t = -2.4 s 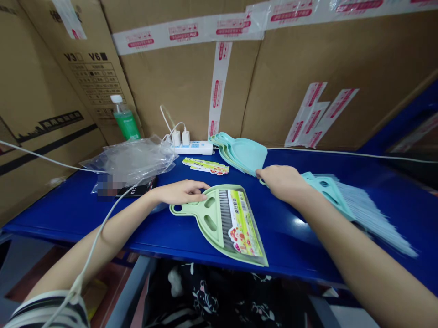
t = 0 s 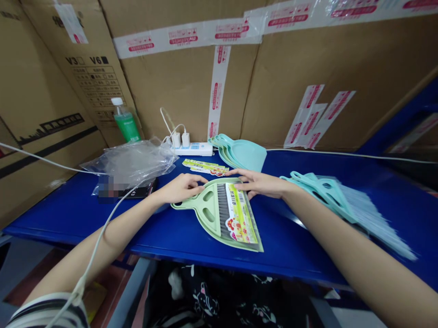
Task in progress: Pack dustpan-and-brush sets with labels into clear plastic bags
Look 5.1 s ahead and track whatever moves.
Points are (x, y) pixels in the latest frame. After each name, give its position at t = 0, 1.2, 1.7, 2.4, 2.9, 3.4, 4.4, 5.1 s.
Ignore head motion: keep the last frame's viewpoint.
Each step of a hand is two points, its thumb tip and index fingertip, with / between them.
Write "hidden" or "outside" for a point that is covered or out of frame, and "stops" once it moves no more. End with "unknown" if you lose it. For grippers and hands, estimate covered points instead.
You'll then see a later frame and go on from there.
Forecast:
green dustpan-and-brush set with label: (224, 211) (226, 211) (247, 198) (252, 188) (253, 196) (250, 197) (248, 198) (238, 198)
clear plastic bag: (133, 161) (131, 162) (150, 168) (180, 190) (186, 192) (188, 193) (189, 192) (189, 187)
left hand: (206, 188)/(210, 188) (173, 172)/(175, 175) (190, 191)/(190, 197) (213, 226)/(216, 230) (201, 216)/(214, 227) (196, 207)/(211, 217) (197, 203)/(202, 210) (200, 203)/(207, 213)
right hand: (231, 186)/(222, 177) (235, 195)/(232, 189) (257, 181)/(252, 173) (265, 170)/(257, 163) (263, 178)/(253, 171) (260, 182)/(249, 174) (258, 183)/(250, 177) (251, 182)/(239, 173)

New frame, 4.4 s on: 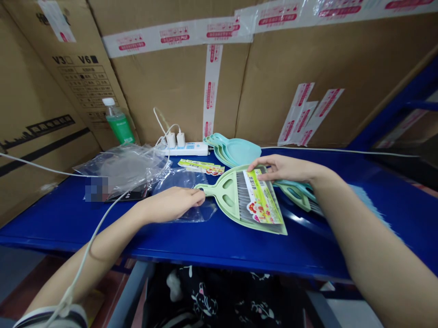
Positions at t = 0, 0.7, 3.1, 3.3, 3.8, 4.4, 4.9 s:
green dustpan-and-brush set with label: (244, 197) (233, 197) (210, 192) (209, 193) (206, 195) (204, 201) (208, 205)
clear plastic bag: (184, 193) (183, 188) (200, 195) (201, 195) (207, 200) (210, 208) (213, 217)
left hand: (193, 204)/(198, 211) (196, 203)/(202, 213) (170, 183)/(174, 190) (168, 181)/(170, 188) (161, 179)/(167, 180) (170, 174)/(171, 177) (185, 182)/(186, 182)
right hand: (253, 182)/(245, 175) (245, 181)/(234, 172) (232, 178)/(222, 164) (231, 182)/(223, 164) (234, 192)/(225, 173) (235, 197)/(227, 184) (242, 206)/(251, 200)

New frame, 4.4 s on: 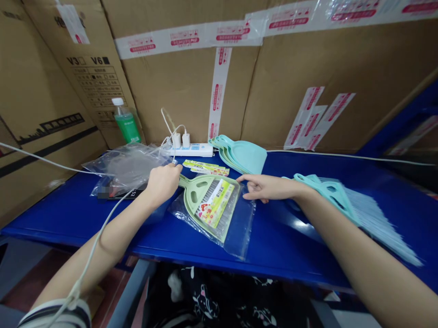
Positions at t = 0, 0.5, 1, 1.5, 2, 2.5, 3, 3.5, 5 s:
green dustpan-and-brush set with label: (209, 201) (212, 206) (214, 206) (216, 205) (219, 204) (222, 205) stops
clear plastic bag: (214, 210) (217, 218) (218, 218) (219, 217) (221, 216) (222, 215) (223, 215) (224, 213) (224, 211)
left hand: (175, 174)/(176, 176) (190, 182)/(191, 182) (194, 183)/(199, 179) (193, 183)/(197, 182) (190, 181)/(195, 179) (205, 196)/(211, 195) (212, 240)/(222, 217) (210, 231)/(220, 219) (210, 223)/(221, 226)
right hand: (240, 199)/(231, 186) (248, 208)/(256, 203) (244, 215)/(255, 206) (230, 189)/(222, 170) (239, 200)/(227, 180) (233, 188)/(225, 181) (236, 183)/(236, 187) (243, 181)/(240, 181) (236, 236)/(239, 217)

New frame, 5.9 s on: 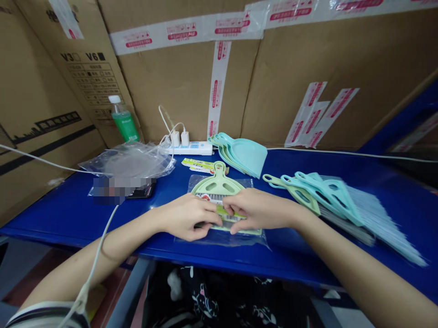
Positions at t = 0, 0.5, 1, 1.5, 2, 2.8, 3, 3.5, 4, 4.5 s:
clear plastic bag: (222, 210) (222, 212) (222, 208) (222, 205) (222, 204) (223, 202) stops
left hand: (208, 224)/(219, 230) (211, 243)/(220, 232) (200, 231)/(218, 233) (204, 215)/(202, 222) (203, 210)/(203, 216) (197, 207)/(211, 209) (191, 202)/(209, 203) (189, 201)/(209, 206) (202, 205)/(220, 211) (204, 210)/(217, 212)
right hand: (230, 234)/(236, 219) (241, 241)/(235, 229) (229, 239)/(244, 239) (243, 231)/(245, 237) (241, 219)/(246, 221) (251, 210)/(241, 210) (251, 210)/(244, 209) (254, 211)/(243, 211) (251, 207)/(244, 210) (225, 208)/(232, 204)

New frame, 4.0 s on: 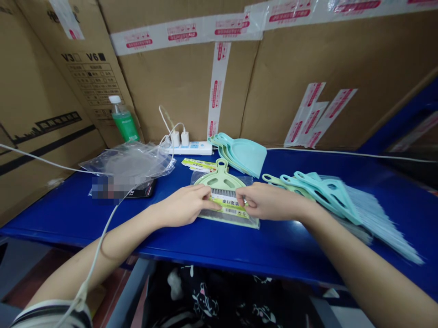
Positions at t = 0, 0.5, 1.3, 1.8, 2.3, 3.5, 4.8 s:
left hand: (202, 204)/(220, 210) (204, 209)/(217, 212) (193, 198)/(208, 208) (177, 193)/(192, 207) (194, 195)/(188, 203) (193, 192)/(190, 195) (204, 215)/(209, 224)
right hand: (250, 206)/(244, 210) (225, 208)/(232, 204) (242, 206)/(246, 200) (251, 206)/(249, 204) (256, 207)/(248, 206) (244, 207)/(251, 195) (242, 168)/(247, 175)

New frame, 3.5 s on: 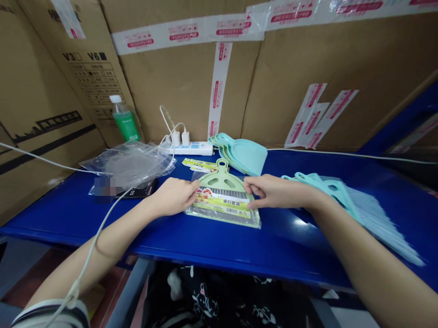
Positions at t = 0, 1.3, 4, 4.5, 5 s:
green dustpan-and-brush set with label: (223, 196) (230, 191) hidden hidden (291, 158)
clear plastic bag: (223, 200) (233, 195) hidden hidden (296, 158)
left hand: (194, 192)/(191, 195) (205, 215)/(210, 224) (208, 206)/(208, 206) stops
right hand: (245, 207)/(252, 196) (243, 169)/(249, 176) unknown

